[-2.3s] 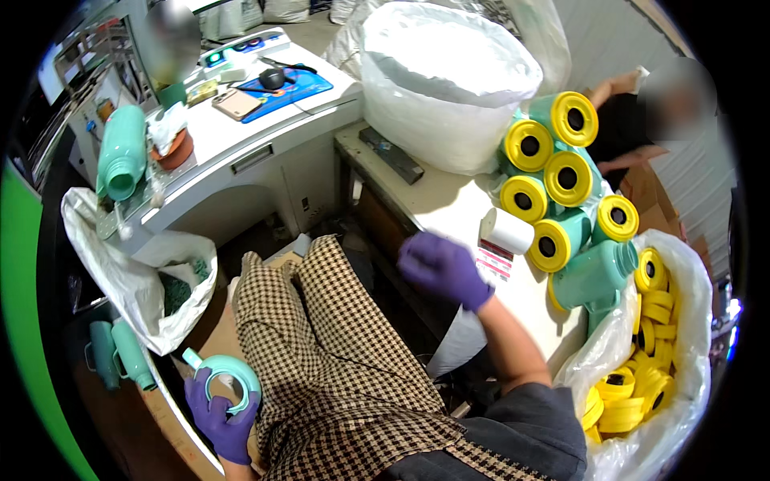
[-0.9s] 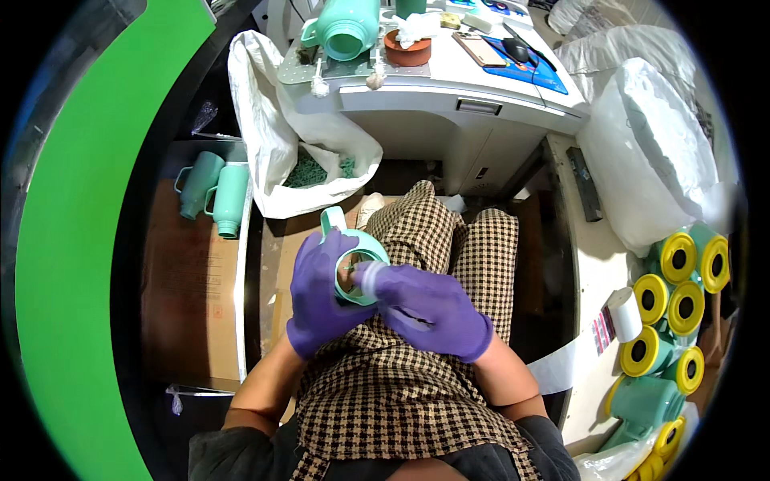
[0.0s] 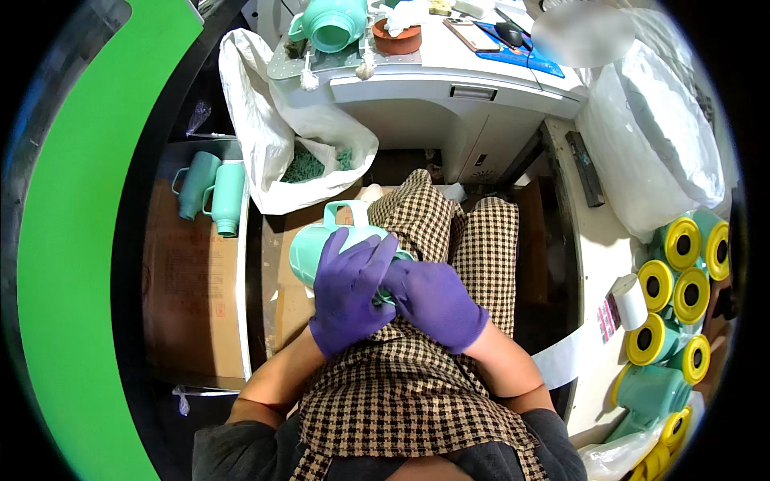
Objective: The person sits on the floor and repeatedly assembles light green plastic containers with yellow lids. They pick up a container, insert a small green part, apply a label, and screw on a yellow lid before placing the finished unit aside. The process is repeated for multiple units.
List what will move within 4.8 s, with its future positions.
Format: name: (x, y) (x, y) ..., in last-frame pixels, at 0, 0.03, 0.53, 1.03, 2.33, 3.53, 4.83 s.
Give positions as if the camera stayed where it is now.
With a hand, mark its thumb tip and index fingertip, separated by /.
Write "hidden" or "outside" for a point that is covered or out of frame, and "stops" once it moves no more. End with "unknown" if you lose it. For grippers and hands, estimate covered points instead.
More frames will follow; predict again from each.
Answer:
light green plastic flask shell: (337, 250) (337, 249) (394, 216) (425, 255) (431, 255) (320, 223) (324, 7)
light green plastic flask shell: (333, 20) (333, 20) (333, 20) (333, 20) (333, 20) (333, 20) (500, 327)
red and white sticker label: hidden hidden hidden (602, 307) (551, 270) hidden hidden
left hand: (393, 294)/(392, 238) (395, 294)/(391, 238) (381, 314)/(389, 308) (380, 301)/(414, 315) (393, 306)/(424, 326) (305, 297)/(271, 267) (359, 48)/(318, 21)
right hand: (398, 295)/(376, 279) (399, 300)/(377, 283) (560, 315)/(571, 303) (598, 314)/(603, 314) (571, 270)/(570, 270) (433, 136)/(424, 96) (522, 351)/(543, 324)

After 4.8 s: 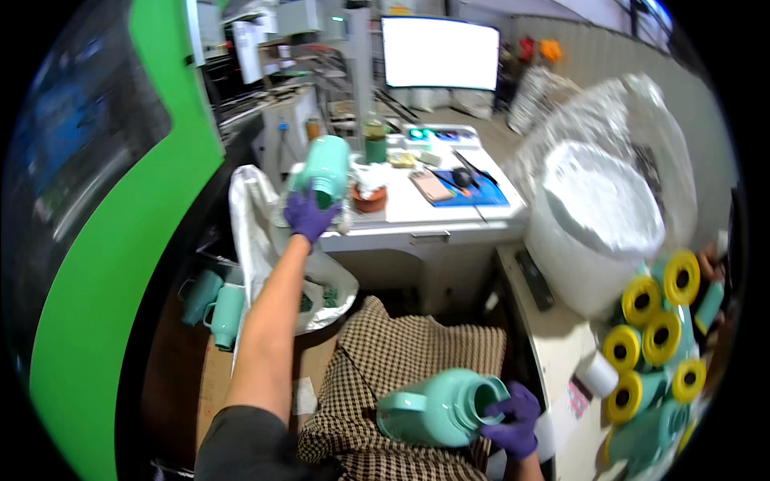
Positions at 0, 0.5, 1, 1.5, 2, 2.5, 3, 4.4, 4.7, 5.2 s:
light green plastic flask shell: (442, 409) (441, 410) (386, 384) (408, 364) (407, 370) (415, 399) (419, 397) (371, 364) (349, 332) (340, 363)
left hand: (348, 208)/(319, 182) (409, 409)/(448, 366) (341, 345)/(338, 319) (338, 367)/(338, 345) (326, 362)/(345, 357) (364, 390)/(365, 371) (371, 392)/(371, 370) (369, 358)/(368, 340) (335, 366)/(344, 354) (319, 396)/(303, 375)
right hand: (474, 433)/(490, 410) (428, 423)/(445, 376) unknown

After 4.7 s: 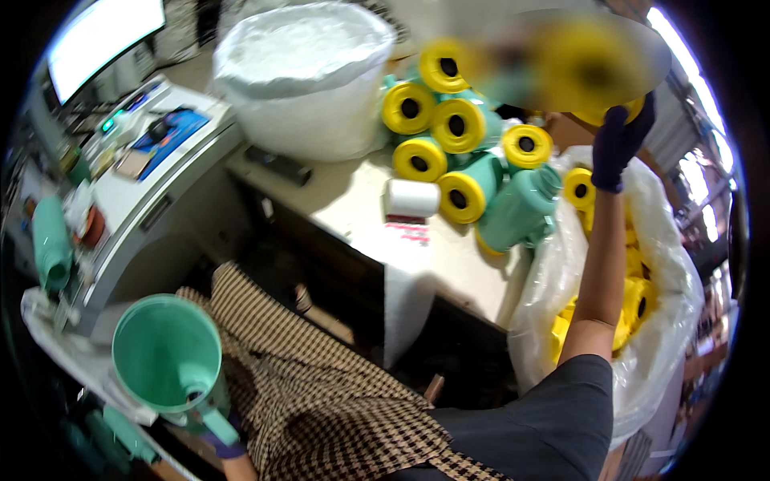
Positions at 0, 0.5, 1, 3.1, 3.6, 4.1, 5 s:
light green plastic flask shell: (172, 361) (185, 396) (230, 375) (538, 147) hidden hidden hidden
light green plastic flask shell: (129, 435) (129, 435) (129, 435) (129, 435) (129, 435) (129, 435) (195, 413)
yellow screw lid: (596, 82) (240, 340) (194, 317) (539, 259) hidden hidden hidden
left hand: (196, 396)/(193, 377) (216, 432)/(190, 429) (212, 417)/(195, 405) (243, 344)/(220, 298) (193, 391)/(191, 380) (172, 466)/(173, 470) (222, 417)/(173, 419)
right hand: (606, 103)/(628, 90) (301, 335)/(282, 318) (287, 321)/(269, 269) (474, 215)/(478, 194) (343, 276)/(337, 246) (330, 252)/(322, 236) (262, 412)/(234, 397)

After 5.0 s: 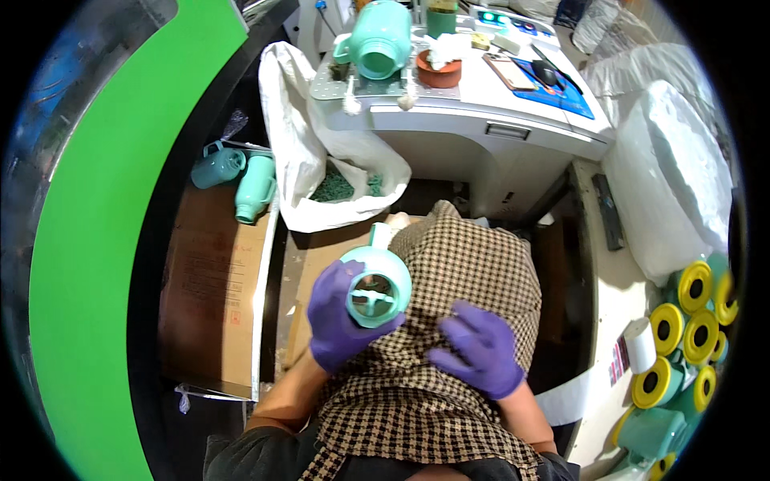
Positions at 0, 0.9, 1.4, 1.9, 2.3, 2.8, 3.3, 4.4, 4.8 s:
light green plastic flask shell: (375, 283) (376, 280) (351, 294) (361, 301) (349, 301) (385, 294) (394, 284) (436, 270) (457, 286)
small green plastic sprue: (373, 296) hidden hidden (353, 173) hidden hidden hidden hidden hidden
left hand: (399, 314)/(362, 270) (424, 332)/(449, 310) (416, 304)/(417, 261) (407, 330)/(402, 301) (358, 322)/(336, 319) (400, 319)/(379, 312) (418, 304)/(383, 243) (428, 341)/(438, 326) (424, 364)/(434, 366)
right hand: (439, 350)/(444, 320) (429, 350)/(435, 327) (469, 352)/(479, 356) (356, 192)/(378, 146) (598, 193)/(603, 172) (713, 189)/(713, 188) (436, 352)/(434, 315) (494, 359)/(501, 345) (609, 373)/(616, 369)

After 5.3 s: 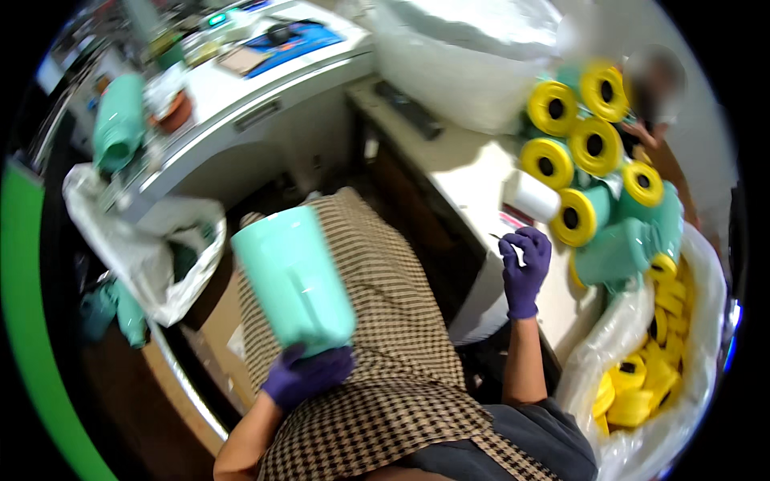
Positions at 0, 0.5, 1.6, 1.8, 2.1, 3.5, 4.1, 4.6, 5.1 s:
light green plastic flask shell: (118, 120) (118, 120) (100, 175) (234, 248) (382, 280) (267, 283) (308, 268) (298, 292) (263, 296)
light green plastic flask shell: (295, 283) (299, 286) (69, 303) (83, 164) (108, 128) stops
yellow screw lid: hidden hidden hidden hidden hidden (665, 287) (656, 287) (533, 123) (348, 238)
red and white sticker label: (500, 239) (293, 251) hidden hidden hidden hidden hidden hidden hidden
left hand: (308, 350)/(334, 346) (322, 356)/(350, 356) (121, 358)/(95, 370) (126, 221)/(91, 215) (144, 145)/(118, 138) (155, 289)/(136, 266) (210, 300)/(221, 277) (213, 321)/(220, 302) (207, 328)/(209, 313)
right hand: (503, 241)/(505, 239) (296, 234)/(306, 234) (155, 204)/(144, 197) (340, 298)/(337, 291) (468, 304)/(466, 285) (667, 292)/(675, 287) (662, 292)/(670, 293) (558, 159)/(568, 125) (368, 304)/(354, 220)

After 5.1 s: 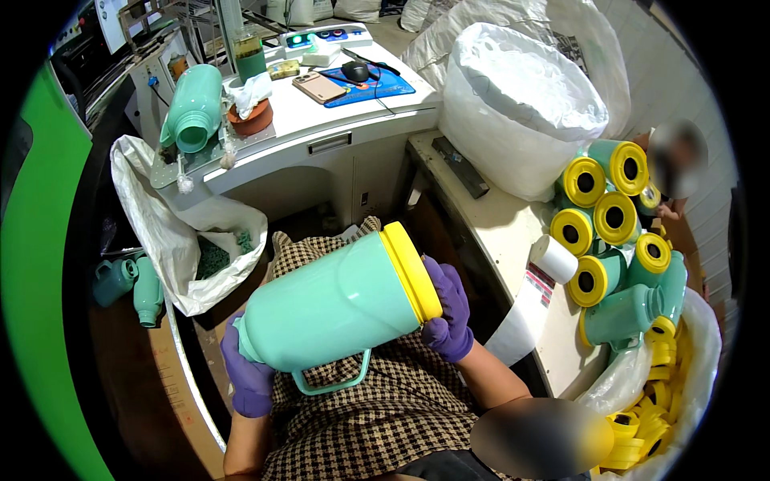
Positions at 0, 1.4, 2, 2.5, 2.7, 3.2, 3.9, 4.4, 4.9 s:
light green plastic flask shell: (331, 304) hidden hidden hidden hidden (658, 238) stops
light green plastic flask shell: (147, 290) (147, 290) (148, 289) (123, 357) (148, 411) (250, 361) (309, 325) (319, 331) (255, 368)
light green plastic flask shell: (113, 281) (113, 281) (113, 281) (146, 358) (146, 408) stops
yellow screw lid: (411, 272) (616, 228) hidden hidden hidden (650, 265) stops
small green plastic sprue: hidden hidden hidden hidden hidden (249, 346) hidden hidden (420, 321)
left hand: (253, 323)/(255, 310) (174, 321)/(175, 318) (163, 312)/(150, 316) (156, 374)/(151, 389) (183, 430)/(173, 435) (262, 373)/(248, 362) (326, 371)/(329, 330) (322, 361)/(327, 317) (303, 377)/(281, 366)
right hand: (427, 327)/(426, 257) (562, 252)/(567, 238) (467, 282)/(457, 275) (453, 294)/(438, 285) (448, 307)/(433, 298) (368, 368)/(346, 358) (309, 359)/(301, 352) (328, 354)/(319, 342) (401, 328)/(401, 319)

